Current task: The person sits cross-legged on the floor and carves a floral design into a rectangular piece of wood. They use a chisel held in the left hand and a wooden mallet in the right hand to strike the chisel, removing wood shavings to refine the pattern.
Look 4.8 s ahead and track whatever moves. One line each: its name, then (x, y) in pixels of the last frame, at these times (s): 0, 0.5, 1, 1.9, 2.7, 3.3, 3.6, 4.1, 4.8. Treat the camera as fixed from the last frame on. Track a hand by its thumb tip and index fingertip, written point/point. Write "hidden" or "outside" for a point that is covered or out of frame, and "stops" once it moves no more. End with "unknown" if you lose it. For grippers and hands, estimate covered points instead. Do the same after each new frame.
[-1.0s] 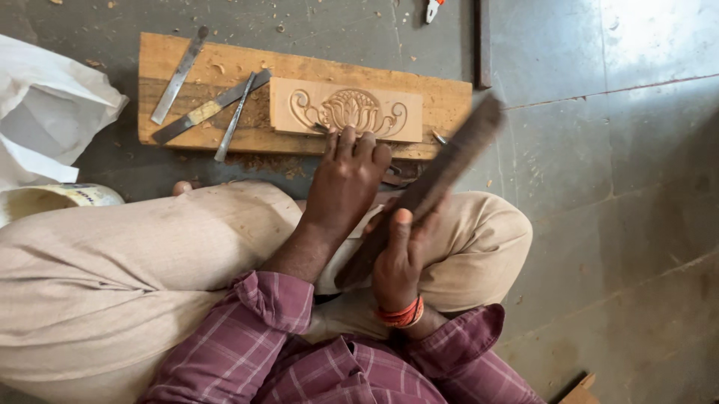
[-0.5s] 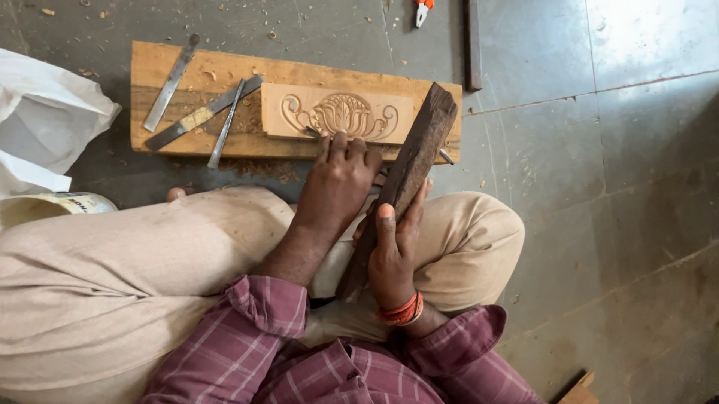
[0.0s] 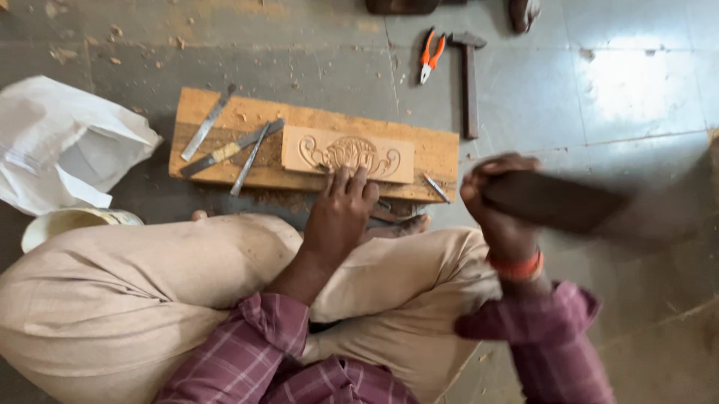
dark wooden mallet stick: (584, 208) (417, 196) (431, 208) (409, 204) (401, 212) (409, 207) (412, 207) (405, 209) (394, 236)
thin dark carving chisel: (354, 186) (350, 188) (349, 185) (349, 188) (346, 186) (345, 188) (344, 187) (344, 187) (337, 188)
left hand: (363, 197)/(366, 183) (363, 205)/(366, 191) (372, 221)/(367, 191) (354, 199)/(359, 194) (353, 198)/(355, 194) (353, 200)/(352, 194) (352, 196)/(353, 191) (352, 199)/(352, 193) (335, 200)/(338, 199)
right hand: (463, 185)/(494, 159) (437, 194)/(433, 178) (430, 191)/(429, 176) (426, 192)/(423, 177) (419, 195)/(419, 181) (421, 187)/(423, 178) (420, 181)/(423, 179) (425, 187)/(425, 182) (409, 211)/(404, 199)

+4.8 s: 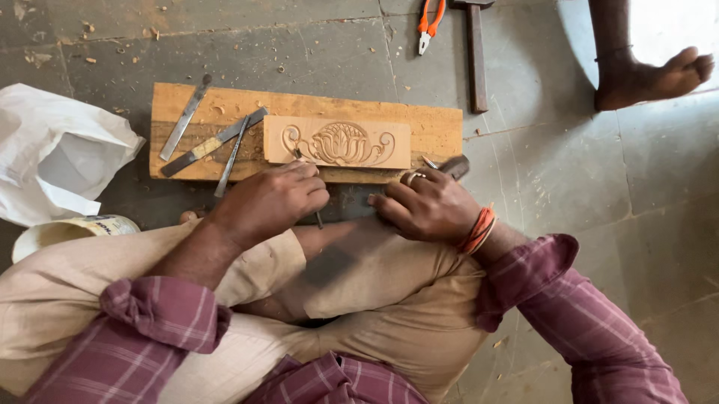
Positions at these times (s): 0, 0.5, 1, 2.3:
dark wooden mallet stick: (371, 238) (361, 238) (359, 232) (420, 78)
thin dark carving chisel: (309, 189) (303, 186) (303, 177) (211, 103)
left hand: (307, 202)/(310, 201) (302, 200)/(304, 197) (299, 191)/(299, 188) (223, 112)/(224, 99)
right hand: (387, 209)/(379, 197) (384, 210)/(373, 202) (386, 211)/(372, 200) (421, 134)/(451, 116)

